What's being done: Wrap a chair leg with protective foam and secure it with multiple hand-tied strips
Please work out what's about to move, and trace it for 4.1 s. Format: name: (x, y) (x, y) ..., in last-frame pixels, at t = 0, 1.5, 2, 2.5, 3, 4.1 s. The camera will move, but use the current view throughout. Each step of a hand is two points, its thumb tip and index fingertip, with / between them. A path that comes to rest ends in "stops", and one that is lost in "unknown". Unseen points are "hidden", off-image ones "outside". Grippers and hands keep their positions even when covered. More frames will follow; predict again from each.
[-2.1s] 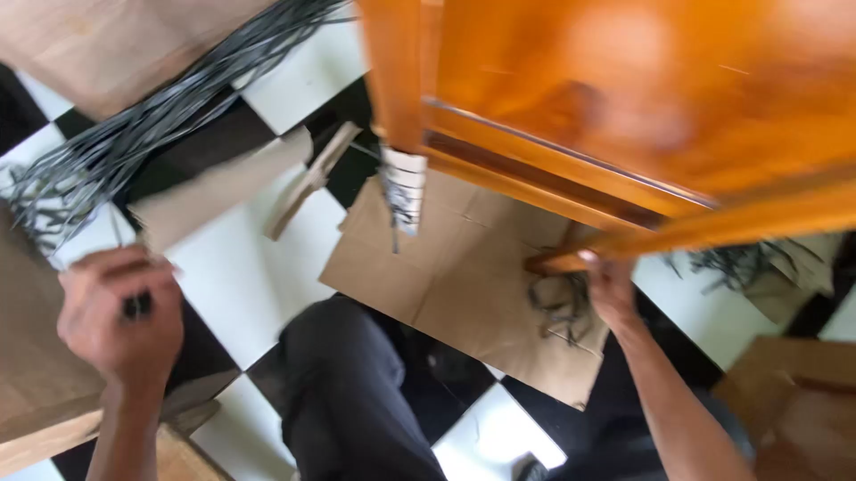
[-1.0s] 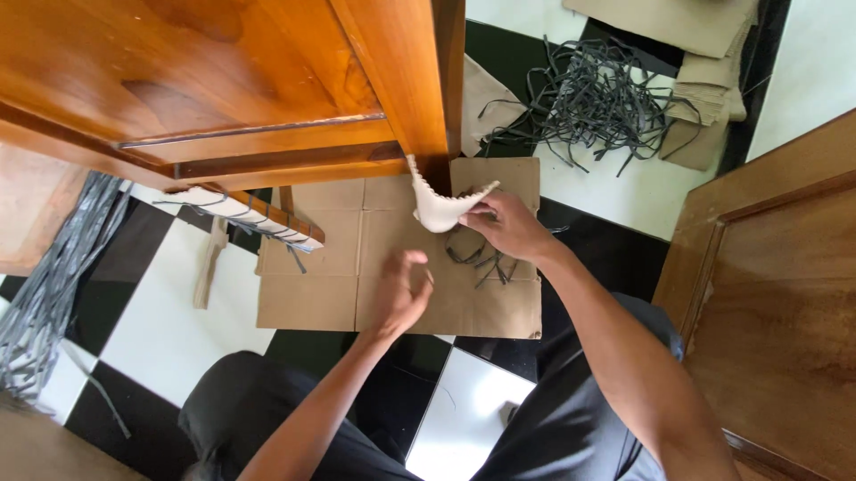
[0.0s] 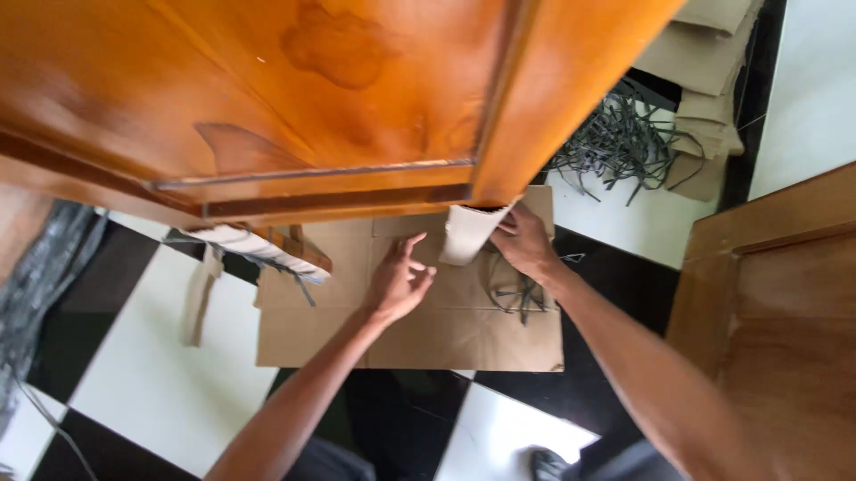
corrugated wrapping sheet: (469, 231) (463, 219) (463, 215) (460, 213) (458, 239) (454, 239)
gray plastic tie strip: hidden (515, 240) (488, 234) (498, 203) (491, 201) (426, 206)
left hand: (429, 273)/(423, 235) (486, 222)/(446, 203) (485, 225)/(443, 197) (481, 223)/(441, 197) (461, 226)/(428, 194) (422, 203)/(420, 198)
right hand: (484, 232)/(486, 199) (521, 236)/(523, 237) (490, 230)/(492, 233) (493, 197)/(478, 209) (454, 211)/(454, 197) (452, 215)/(466, 200)

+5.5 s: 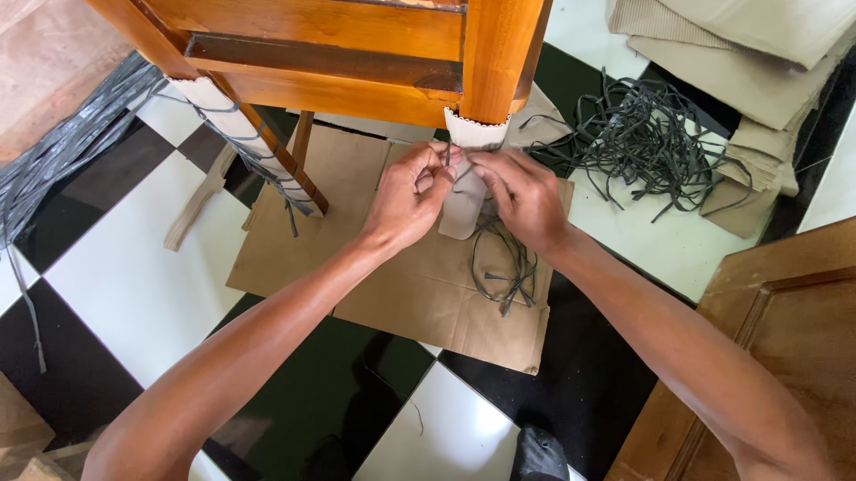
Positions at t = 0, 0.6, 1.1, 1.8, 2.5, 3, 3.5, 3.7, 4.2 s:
gray plastic tie strip: (459, 167) (446, 151) (471, 160) (509, 122) (471, 146) (465, 147) (470, 147) (468, 147) (465, 155)
left hand: (451, 171)/(448, 183) (442, 168)/(447, 172) (441, 128)/(442, 135) (417, 125)/(436, 133) (438, 154)/(460, 145) (459, 181)/(464, 169) (463, 170)/(479, 164) (427, 133)/(456, 133) (458, 175)/(456, 155)
right hand: (483, 163)/(464, 155) (457, 154)/(454, 154) (493, 160)/(483, 166) (511, 129)/(506, 148) (494, 152)/(481, 158) (476, 151)/(484, 146) (468, 149)/(457, 151) (470, 152)/(470, 164) (475, 153)/(467, 158)

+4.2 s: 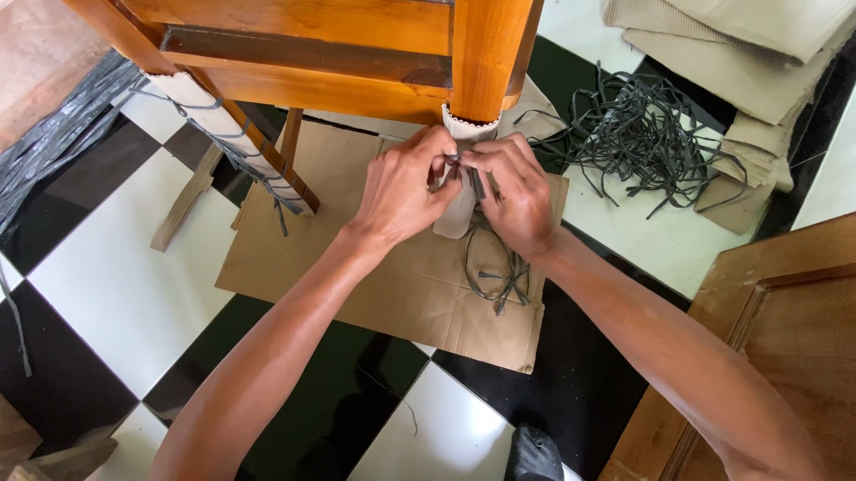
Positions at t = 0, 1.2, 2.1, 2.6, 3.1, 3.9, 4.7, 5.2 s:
gray plastic tie strip: (459, 159) (474, 145) (468, 148) (467, 150) (461, 149) (476, 157) stops
left hand: (452, 179)/(449, 158) (420, 135)/(434, 144) (437, 135)/(448, 138) (409, 129)/(416, 129) (430, 144)/(433, 142) (460, 163)/(459, 167) (464, 155)/(464, 152) (472, 161)/(464, 154)
right hand: (468, 157)/(461, 162) (505, 140)/(504, 154) (485, 154)/(485, 164) (498, 150)/(494, 162) (482, 151)/(497, 157) (491, 161)/(499, 170) (474, 175)/(467, 179) (482, 165)/(477, 172)

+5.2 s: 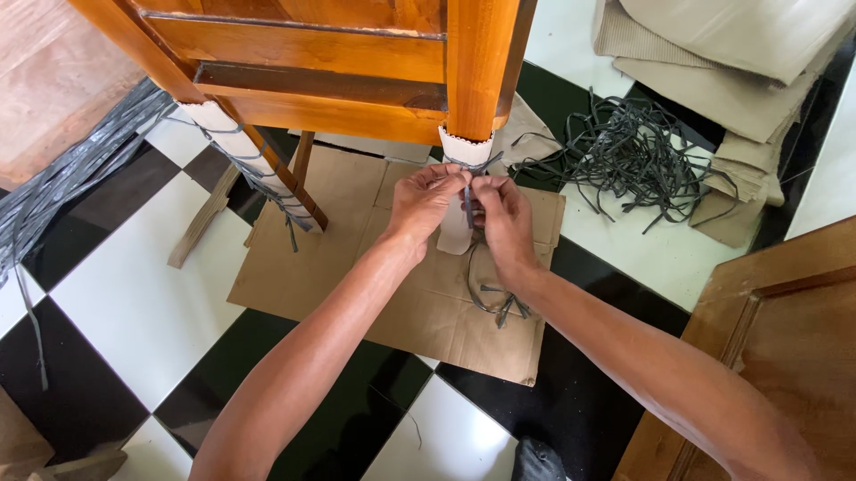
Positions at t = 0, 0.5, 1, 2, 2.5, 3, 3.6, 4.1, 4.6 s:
left hand: (470, 177)/(463, 170) (470, 178)/(466, 171) (467, 172)/(465, 172) (462, 180)/(465, 175) (462, 181)/(461, 177) (468, 173)/(459, 161) (458, 180)/(460, 175) (444, 169)/(446, 165) (446, 169)/(442, 160)
right hand: (479, 180)/(475, 187) (467, 178)/(473, 180) (469, 182)/(471, 177) (466, 180)/(467, 187) (467, 173)/(467, 188) (474, 168)/(483, 186) (477, 169)/(480, 182) (494, 167)/(490, 178) (498, 169)/(487, 185)

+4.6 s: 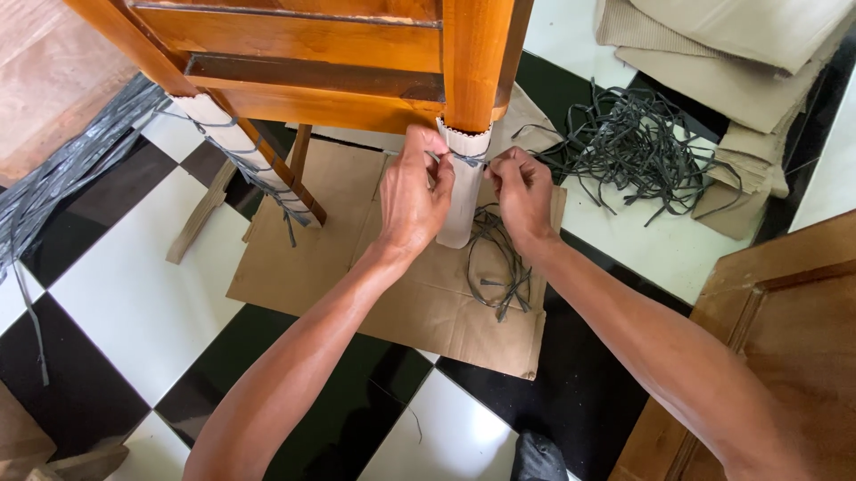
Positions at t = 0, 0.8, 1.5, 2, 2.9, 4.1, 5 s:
gray plastic tie strip: hidden (530, 236) (513, 224) (507, 154) (451, 212) stops
left hand: (445, 162)/(441, 153) (413, 189)/(411, 174) (412, 206)/(410, 196) (415, 167)/(409, 136) (431, 191)/(426, 191) (441, 220)/(439, 224) (446, 187)/(444, 196)
right hand: (498, 162)/(487, 178) (537, 254)/(534, 252) (518, 230)/(516, 223) (498, 137)/(489, 135) (489, 209)/(466, 195) (469, 201)/(463, 200) (465, 206)/(451, 209)

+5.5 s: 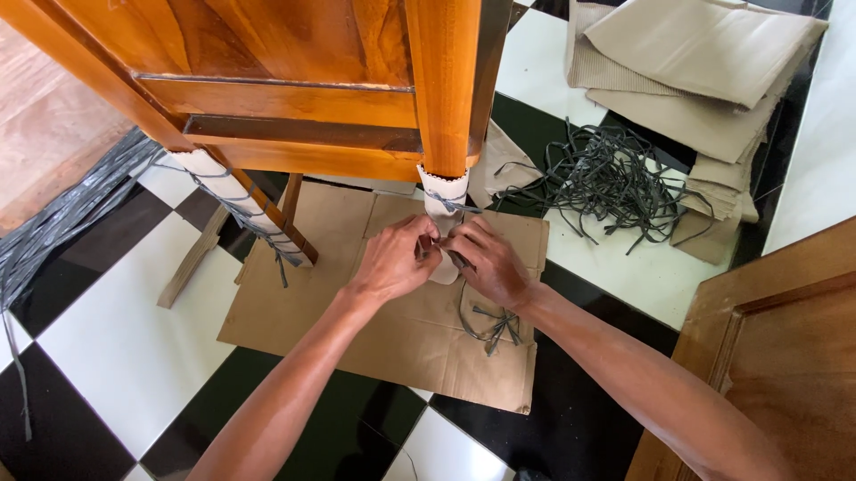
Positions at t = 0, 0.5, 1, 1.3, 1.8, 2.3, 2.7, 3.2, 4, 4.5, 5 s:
gray plastic tie strip: (443, 243) (444, 234) (450, 240) (446, 228) (452, 217) (448, 224) (446, 216) (451, 216) (453, 222) stops
left hand: (432, 252)/(433, 240) (437, 253)/(439, 242) (443, 230)/(444, 237) (435, 224)/(438, 228) (411, 214)/(412, 223) (418, 215)/(424, 221) (402, 201)/(406, 208) (442, 224)/(439, 223) (448, 224)/(448, 219) (451, 218)/(452, 220) (450, 220)/(452, 226)
right hand: (445, 245)/(446, 249) (445, 240)/(445, 242) (448, 241)/(450, 239) (453, 237)/(454, 238) (483, 212)/(488, 220) (453, 224)/(461, 231) (470, 217)/(466, 230) (464, 220)/(462, 231) (457, 229)/(450, 235) (451, 234)/(445, 238) (454, 233)/(448, 242)

